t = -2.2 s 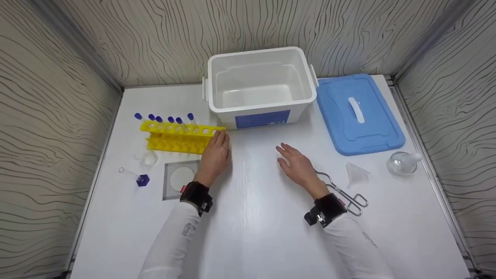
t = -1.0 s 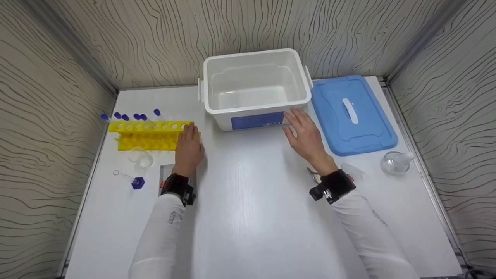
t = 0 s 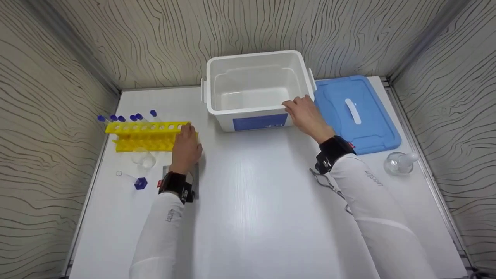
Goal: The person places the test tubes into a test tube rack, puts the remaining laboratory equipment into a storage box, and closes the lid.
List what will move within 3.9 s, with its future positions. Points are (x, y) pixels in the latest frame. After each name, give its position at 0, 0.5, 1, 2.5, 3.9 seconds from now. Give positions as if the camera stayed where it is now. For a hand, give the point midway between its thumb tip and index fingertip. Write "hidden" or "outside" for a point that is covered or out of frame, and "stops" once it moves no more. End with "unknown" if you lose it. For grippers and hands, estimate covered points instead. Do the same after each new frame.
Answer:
white plastic storage box: (259, 91) (262, 97) (262, 101) (265, 117) (264, 124)
left hand: (203, 142) (203, 142) (205, 135) (219, 119) (220, 125)
right hand: (290, 114) (293, 122) (294, 129) (296, 151) (322, 114)

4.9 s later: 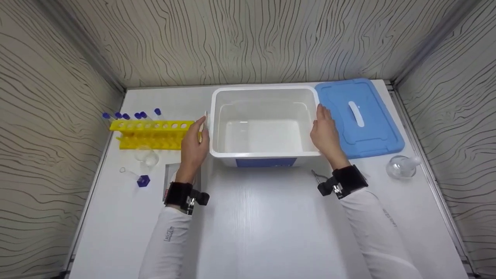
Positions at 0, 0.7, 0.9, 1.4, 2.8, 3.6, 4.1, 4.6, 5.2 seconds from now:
square wire gauze with white center: (182, 180) (182, 180) (182, 180) (182, 180) (187, 184) (194, 170) (192, 161) (189, 155) (182, 136)
left hand: (212, 129) (201, 155) (200, 159) (199, 171) (197, 176) (198, 162) (197, 154) (193, 147) (181, 132)

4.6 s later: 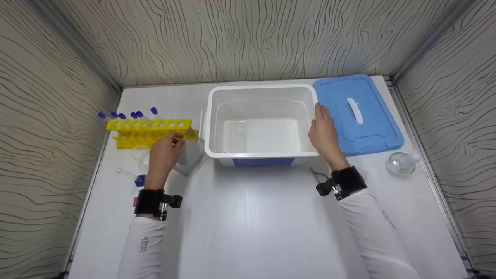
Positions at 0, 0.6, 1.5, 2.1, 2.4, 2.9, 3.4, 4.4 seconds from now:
square wire gauze with white center: (186, 154) (178, 136) (178, 107) (202, 100) (220, 105) (236, 110) (244, 125) (243, 144)
left hand: (190, 146) (178, 131) (171, 108) (197, 96) (218, 101) (239, 107) (250, 122) (249, 143)

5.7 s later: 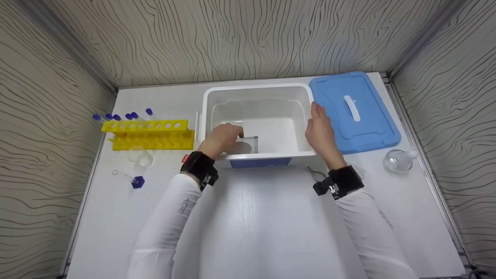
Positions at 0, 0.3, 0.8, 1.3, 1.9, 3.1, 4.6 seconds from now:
small clear glass beaker: (140, 157) (140, 157) (140, 157) (140, 157) hidden hidden (153, 162)
left hand: (247, 146) (246, 144) (245, 132) (220, 116) (178, 127) (152, 151) (158, 162)

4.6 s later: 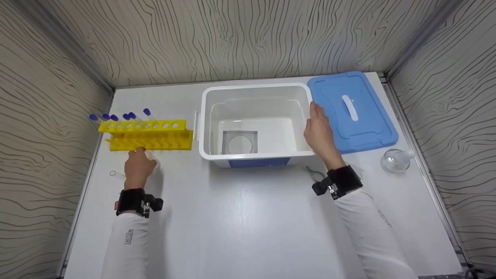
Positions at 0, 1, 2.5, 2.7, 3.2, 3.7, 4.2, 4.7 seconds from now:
small clear glass beaker: (151, 162) (158, 151) (213, 119) (221, 124) (221, 129) (226, 136) (226, 141) hidden
left hand: (156, 163) (165, 152) (223, 124) (230, 129) (231, 134) (233, 141) (234, 148) (230, 152)

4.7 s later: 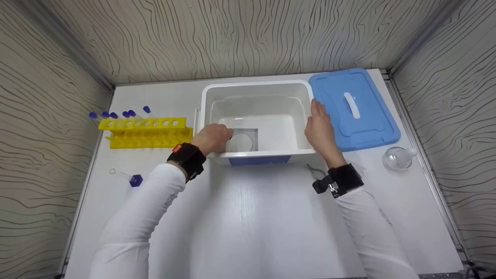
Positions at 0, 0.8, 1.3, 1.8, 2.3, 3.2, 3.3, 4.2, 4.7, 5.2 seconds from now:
left hand: (230, 150) (232, 150) (238, 132) (201, 111) (147, 129) (129, 161) (129, 163) (133, 172) stops

